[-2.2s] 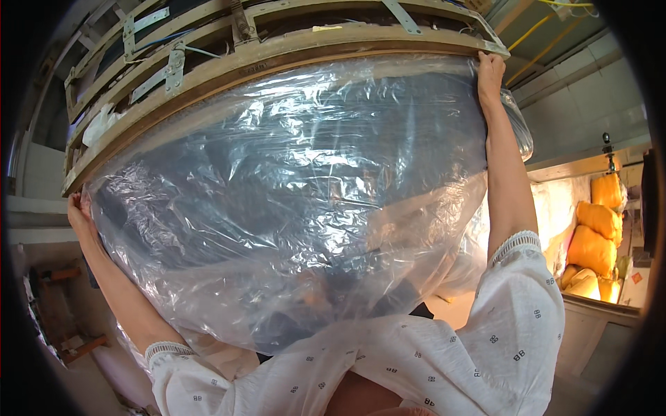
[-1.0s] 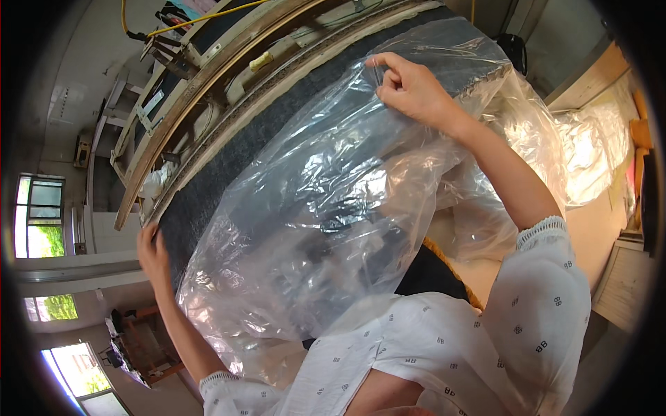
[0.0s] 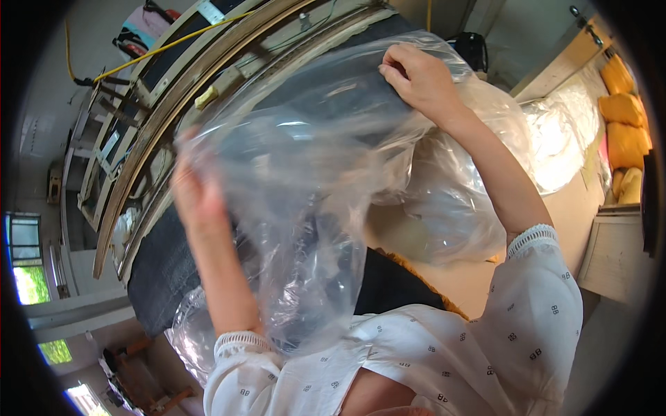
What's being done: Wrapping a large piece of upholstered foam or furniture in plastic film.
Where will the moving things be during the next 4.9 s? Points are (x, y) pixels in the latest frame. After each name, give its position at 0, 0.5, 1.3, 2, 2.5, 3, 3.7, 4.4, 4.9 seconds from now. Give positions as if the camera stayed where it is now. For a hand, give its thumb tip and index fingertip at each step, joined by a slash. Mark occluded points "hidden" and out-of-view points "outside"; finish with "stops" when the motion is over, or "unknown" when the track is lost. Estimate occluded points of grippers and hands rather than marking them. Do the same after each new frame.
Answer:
large clear plastic film cover: (312, 177) (301, 224) (277, 233) (282, 263) (234, 307) (257, 280) (288, 253) stops
left hand: (186, 147)/(186, 136) (133, 322)/(133, 322) (134, 305)/(132, 306) (125, 298)/(125, 300) (127, 295)/(127, 295) (125, 292)/(128, 290) (131, 305)/(131, 306) (132, 311)/(131, 311) (139, 364)/(138, 359)
right hand: (383, 75)/(382, 66) (420, 59)/(421, 44) (402, 29)/(403, 17) (330, 299)/(312, 277) (328, 366)/(312, 352) (441, 175)/(436, 150) (471, 111)/(470, 91) (375, 87)/(379, 80) (353, 80)/(358, 75)

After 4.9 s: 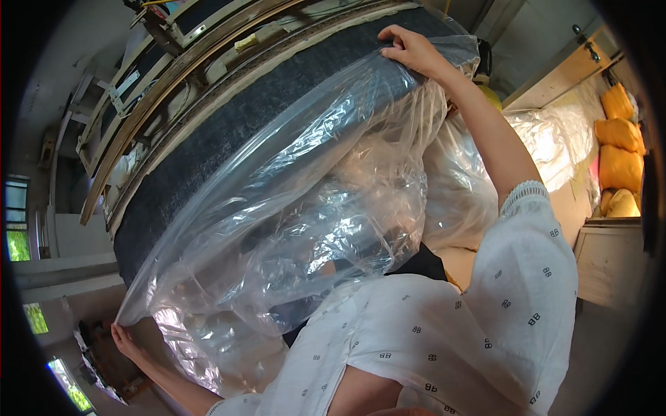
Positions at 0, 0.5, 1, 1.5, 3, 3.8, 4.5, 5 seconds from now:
large clear plastic film cover: (302, 203) (259, 209) (267, 187) (267, 179) (330, 165) (271, 219) (271, 216) (271, 195)
left hand: (114, 325)/(113, 321) (107, 249)/(108, 249) (116, 212)/(116, 213) (108, 236)/(110, 233) (234, 158)/(232, 161) (154, 175)/(152, 175) (148, 181)/(147, 182) (150, 179)/(151, 180)
right hand: (385, 51)/(389, 49) outside outside outside (388, 84)/(385, 52) (382, 161)/(382, 159) (358, 161)/(356, 170) (363, 123)/(363, 122)

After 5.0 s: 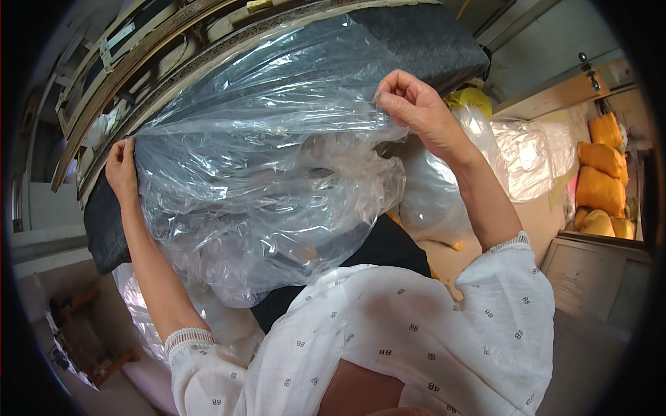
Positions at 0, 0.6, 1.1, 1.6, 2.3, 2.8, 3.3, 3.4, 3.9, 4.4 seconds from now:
large clear plastic film cover: (265, 166) (263, 154) (264, 160) (272, 186) (263, 197) (243, 169) (245, 156) (242, 155) (238, 152) (251, 201)
left hand: (129, 140)/(130, 142) (129, 143)/(132, 143) (125, 162)/(123, 164) (155, 300)/(154, 305) (173, 303)/(174, 297) (110, 154)/(115, 153) (111, 137)/(111, 151) (106, 143)/(110, 154) (93, 163)/(96, 162) (98, 220)/(92, 210)
right hand: (383, 101)/(381, 101) (382, 52)/(386, 50) (335, 14)/(337, 8) (282, 49)/(286, 36) (255, 27)/(258, 25) outside/(331, 0) outside outside (329, 14)/(345, 15) (337, 103)/(347, 106)

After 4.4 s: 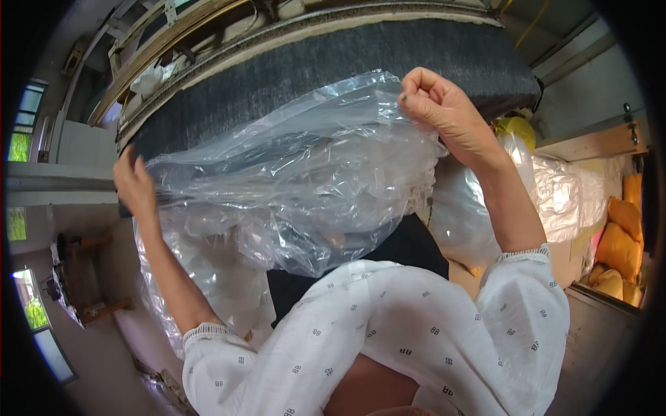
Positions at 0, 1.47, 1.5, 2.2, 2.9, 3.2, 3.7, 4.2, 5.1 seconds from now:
large clear plastic film cover: (302, 172) (330, 208) (327, 210) (248, 291) (365, 170) (350, 144) (356, 143) (356, 129) (304, 176)
left hand: (137, 159)/(133, 148) (391, 174)/(394, 159) (390, 173)/(393, 160) unknown
right hand: (405, 98)/(412, 104) (417, 178)/(401, 172) (415, 180)/(400, 172) (463, 106)/(459, 108) (514, 61)/(524, 51) (511, 33)/(524, 24) (523, 66)/(525, 67) (494, 43)/(500, 33) (367, 232)/(359, 207)

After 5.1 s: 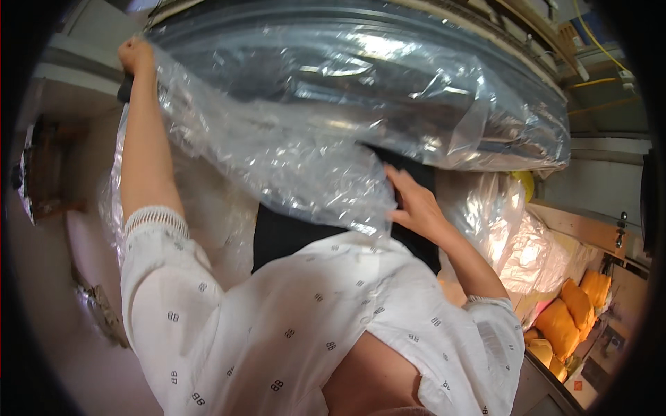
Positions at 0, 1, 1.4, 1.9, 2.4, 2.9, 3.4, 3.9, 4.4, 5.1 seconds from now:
large clear plastic film cover: (323, 130) (292, 152) (287, 148) (381, 151) (420, 175) (410, 128) (389, 124) (376, 144) (352, 116) (341, 98)
left hand: (135, 38)/(135, 41) (138, 33)/(137, 35) (140, 33)/(138, 35) (144, 30)/(146, 30) (141, 31)/(138, 33) (115, 67)/(111, 68) (92, 85)/(91, 87) (60, 145)/(64, 139) (123, 36)/(122, 40) (164, 5)/(162, 8)
right hand: (387, 210)/(387, 183) (362, 148)/(366, 138) (345, 166)/(352, 156) (515, 267)/(517, 248) (603, 280)/(612, 265) (555, 155)/(566, 145) (530, 112)/(534, 96) (525, 93)/(526, 88) (568, 87)/(572, 85) (556, 80)/(557, 84)

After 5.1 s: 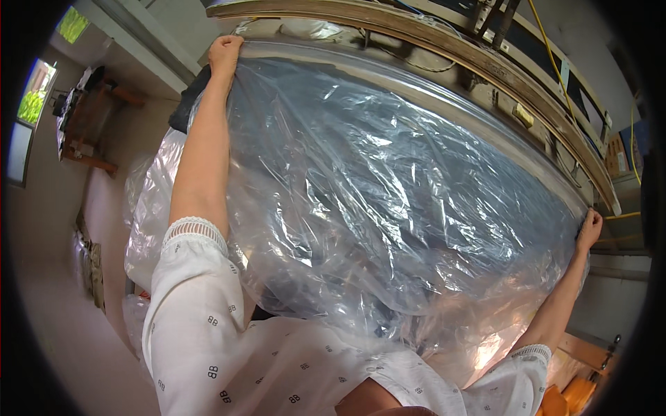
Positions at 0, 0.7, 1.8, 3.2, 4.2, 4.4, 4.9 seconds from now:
large clear plastic film cover: (380, 203) (407, 208) (442, 262) (408, 274) (413, 252) (394, 220) (403, 206)
left hand: (241, 38)/(239, 40) (237, 34)/(235, 45) (245, 109)/(242, 108) (219, 143)/(220, 139) (197, 116)/(197, 106) (264, 59)/(263, 60) (296, 40)/(288, 47)
right hand: (591, 209)/(591, 213) (601, 224)/(597, 222) (537, 282)/(554, 266) (533, 277)/(540, 266) (587, 211)/(582, 208) (569, 193)/(569, 192) (571, 187)/(576, 193)

